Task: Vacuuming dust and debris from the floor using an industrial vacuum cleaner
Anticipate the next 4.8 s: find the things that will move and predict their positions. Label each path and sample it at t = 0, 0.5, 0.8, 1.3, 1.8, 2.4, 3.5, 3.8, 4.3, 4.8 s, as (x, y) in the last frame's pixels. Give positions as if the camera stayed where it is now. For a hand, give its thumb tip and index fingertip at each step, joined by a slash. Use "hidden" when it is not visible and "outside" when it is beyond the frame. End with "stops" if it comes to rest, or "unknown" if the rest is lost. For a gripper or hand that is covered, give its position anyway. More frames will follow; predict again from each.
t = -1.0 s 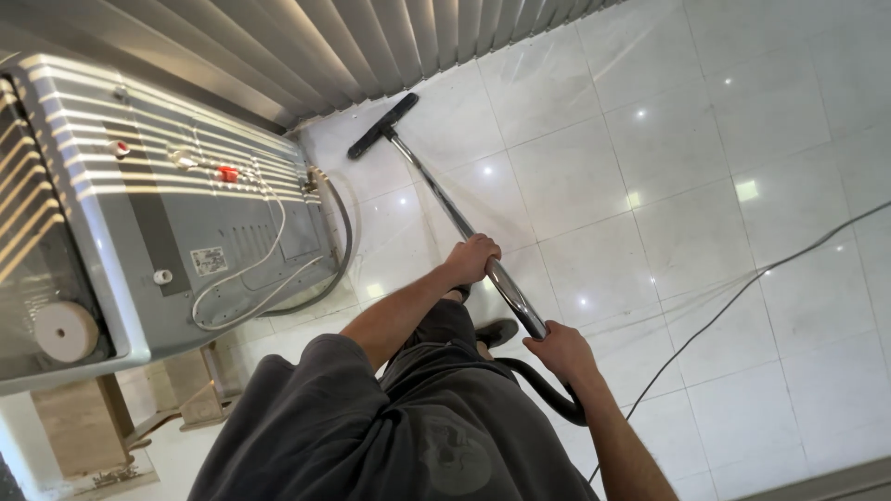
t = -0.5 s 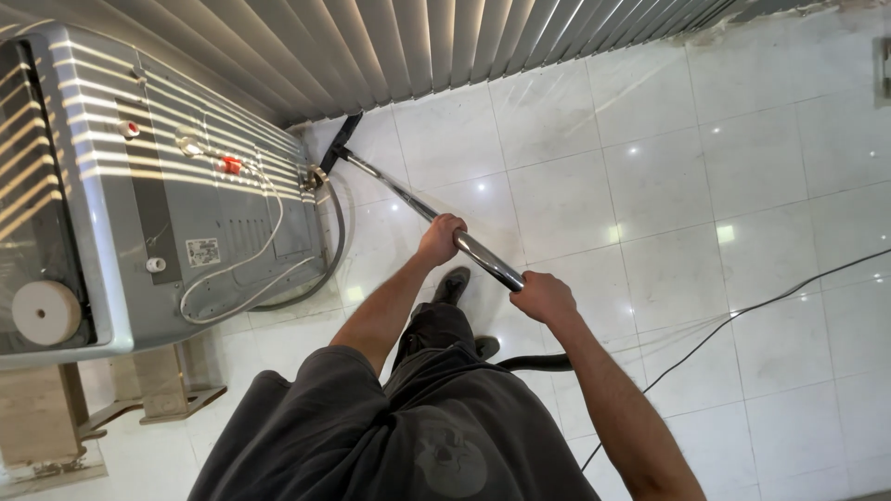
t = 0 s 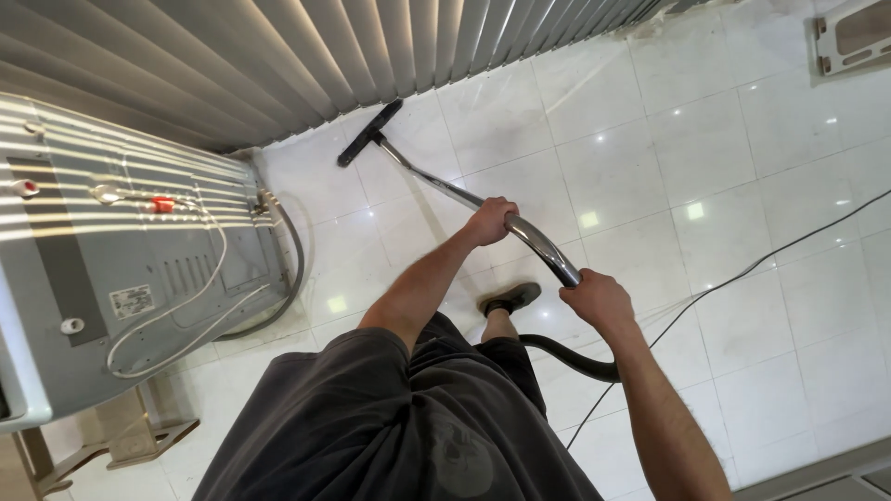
chrome vacuum wand with black floor head and hose: (473, 202) (641, 147) (704, 121) (809, 66) (836, 107) (852, 196) (751, 266) (732, 192) (626, 299) (498, 248)
left hand: (507, 226)/(516, 219) (658, 176)/(667, 171) (712, 152)/(723, 147) (826, 102)/(837, 98) (845, 157)/(855, 155) (881, 261)/(889, 264) (766, 331)/(766, 339) (710, 241)/(727, 227) (633, 360)/(639, 353) (510, 288)/(517, 282)
right hand: (563, 293)/(578, 291) (725, 240)/(741, 241) (809, 206)/(818, 208) outside outside outside (821, 414)/(811, 419) (749, 297)/(745, 302) (676, 452)/(676, 458) (533, 372)/(538, 373)

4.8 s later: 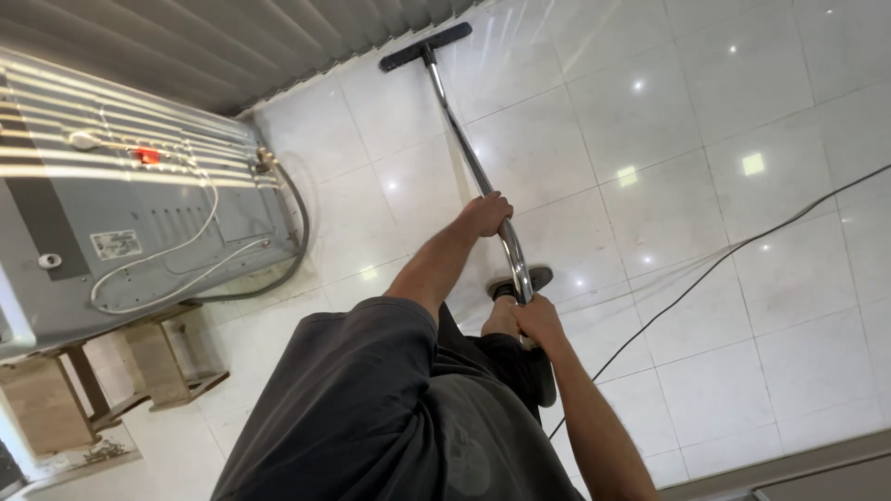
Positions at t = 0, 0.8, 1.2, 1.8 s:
chrome vacuum wand with black floor head and hose: (480, 180) (410, 274) (482, 296) (422, 249)
left hand: (500, 226)/(508, 220) (454, 311)/(457, 310) (541, 322)/(547, 323) (471, 251)/(475, 238)
right hand: (513, 307)/(521, 310) (491, 402)/(498, 405) (621, 420)/(639, 419) (557, 277)/(567, 268)

